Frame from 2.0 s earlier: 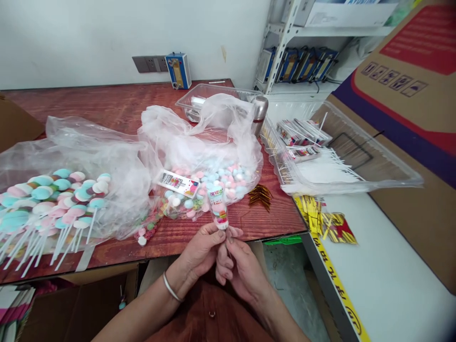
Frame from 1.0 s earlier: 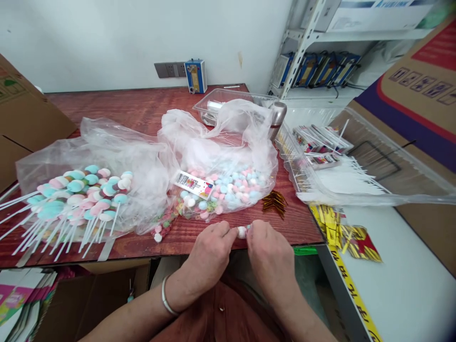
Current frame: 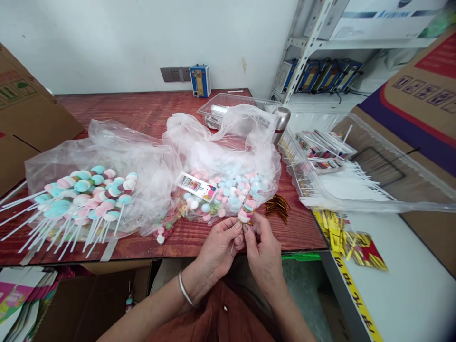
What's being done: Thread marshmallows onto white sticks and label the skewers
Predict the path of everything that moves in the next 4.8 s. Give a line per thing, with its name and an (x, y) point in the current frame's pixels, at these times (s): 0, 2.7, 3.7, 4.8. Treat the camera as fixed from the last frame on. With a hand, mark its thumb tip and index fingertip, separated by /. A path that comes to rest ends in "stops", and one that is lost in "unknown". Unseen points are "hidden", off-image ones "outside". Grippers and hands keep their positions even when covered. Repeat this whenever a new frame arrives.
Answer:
printed clear wrapper sleeve: (197, 187) (197, 187) (195, 186) (221, 211)
left hand: (247, 223)/(244, 227) (164, 284)/(158, 295) (217, 230)/(223, 227) (223, 198)/(220, 201)
right hand: (248, 227)/(245, 223) (287, 219)/(287, 217) (215, 182)/(209, 180) (242, 211)/(245, 230)

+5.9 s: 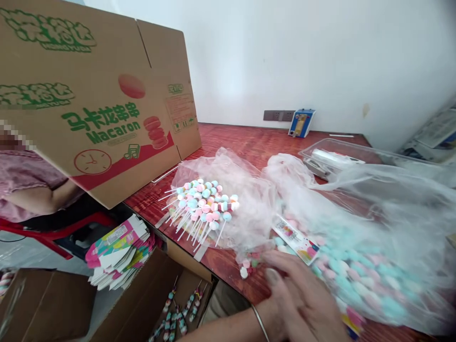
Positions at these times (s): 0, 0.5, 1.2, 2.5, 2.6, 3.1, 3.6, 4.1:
printed clear wrapper sleeve: hidden hidden (306, 283) (321, 284) (325, 288) (340, 299) (338, 294) (332, 295)
marshmallow skewer with pink base: hidden (193, 186) (411, 319) outside outside outside outside outside
right hand: (275, 279)/(265, 262) (190, 188)/(193, 198) outside outside outside outside outside outside

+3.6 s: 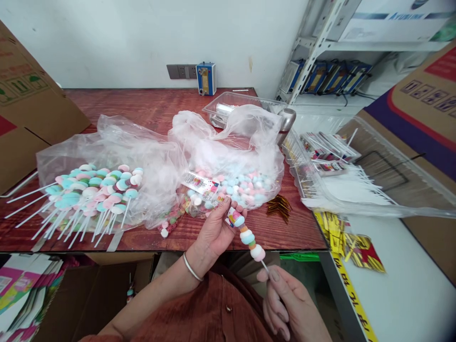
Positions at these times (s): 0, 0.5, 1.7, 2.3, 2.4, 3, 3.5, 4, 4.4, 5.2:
printed clear wrapper sleeve: (225, 208) (223, 211) (237, 209) (234, 209) (239, 208) (235, 211) (239, 206) (246, 205) stops
marshmallow skewer with pink base: (247, 237) (245, 235) (243, 226) (243, 224) (244, 220) (238, 215) (241, 210) (248, 209) (248, 212) (244, 206)
left hand: (230, 198)/(230, 199) (233, 201)/(229, 204) (243, 205)/(248, 211) (242, 202)/(241, 206) (245, 206)/(247, 213) (244, 203)/(246, 209) (257, 218)/(265, 228) (258, 224)/(264, 226) (257, 237)/(261, 239) (236, 216)/(237, 221)
right hand: (272, 266)/(260, 280) (264, 271)/(260, 267) (256, 243)/(252, 259) (252, 248)/(249, 255) (252, 244)/(249, 253) (250, 241)/(246, 243) (255, 232)/(247, 236) (260, 228)/(255, 238) (258, 239)/(252, 252) (280, 229)/(279, 236)

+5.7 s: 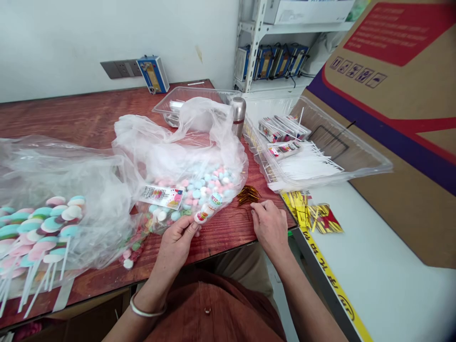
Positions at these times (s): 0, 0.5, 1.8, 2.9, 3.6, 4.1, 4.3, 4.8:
printed clear wrapper sleeve: (209, 207) (226, 235) (225, 206) (229, 224) (177, 252) hidden hidden hidden
marshmallow skewer with pink base: (207, 210) (224, 235) (223, 210) (228, 230) (176, 255) hidden hidden hidden
gold twist tie: (252, 206) (260, 212) (221, 226) (230, 248) hidden hidden hidden hidden
left hand: (198, 222)/(201, 226) (202, 234)/(211, 238) (224, 225)/(222, 228) (215, 236)/(234, 227) (172, 271)/(184, 252) unknown
right hand: (254, 210)/(253, 209) (260, 212)/(261, 222) (226, 224)/(227, 226) (230, 241)/(236, 255) (180, 280)/(184, 284) (193, 205)/(194, 196) (177, 194)/(179, 190) (182, 188)/(176, 191)

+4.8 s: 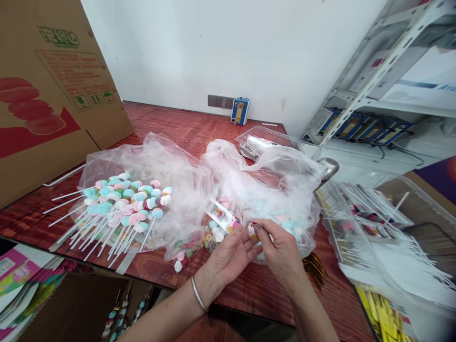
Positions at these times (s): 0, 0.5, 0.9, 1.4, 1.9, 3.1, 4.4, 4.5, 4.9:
printed clear wrapper sleeve: (241, 229) (262, 253) (262, 260) (258, 254) (266, 255) hidden (262, 264) (266, 267) (278, 278)
left hand: (245, 228)/(250, 225) (260, 241)/(253, 239) (255, 241)/(251, 241) (248, 239)/(242, 245) (264, 252)/(258, 242) unknown
right hand: (258, 226)/(248, 223) (279, 254)/(282, 272) (289, 261)/(288, 289) (283, 280)/(276, 269) (274, 270)/(265, 259) (158, 278)/(155, 259) unknown

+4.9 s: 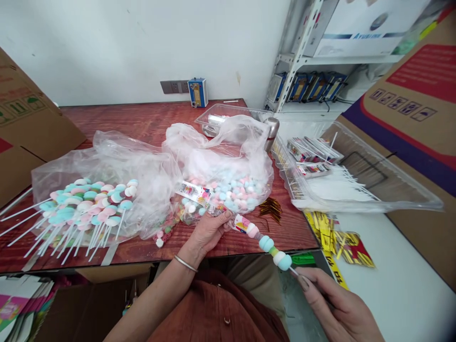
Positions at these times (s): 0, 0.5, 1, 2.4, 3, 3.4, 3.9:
marshmallow skewer with blue base: (267, 245) (264, 247) (264, 247) (240, 234) (235, 233) (239, 228) (232, 230)
left hand: (233, 212)/(227, 214) (231, 212)/(226, 215) (230, 213)/(227, 216) (231, 207)/(236, 209) (227, 206)/(233, 210) (237, 212)/(244, 216) (227, 205)/(231, 209)
right hand: (298, 286)/(288, 276) (300, 287)/(291, 275) (300, 285)/(290, 275) (256, 258)/(253, 271) (248, 257)/(246, 269) (245, 242)/(245, 258) (242, 250)/(241, 259)

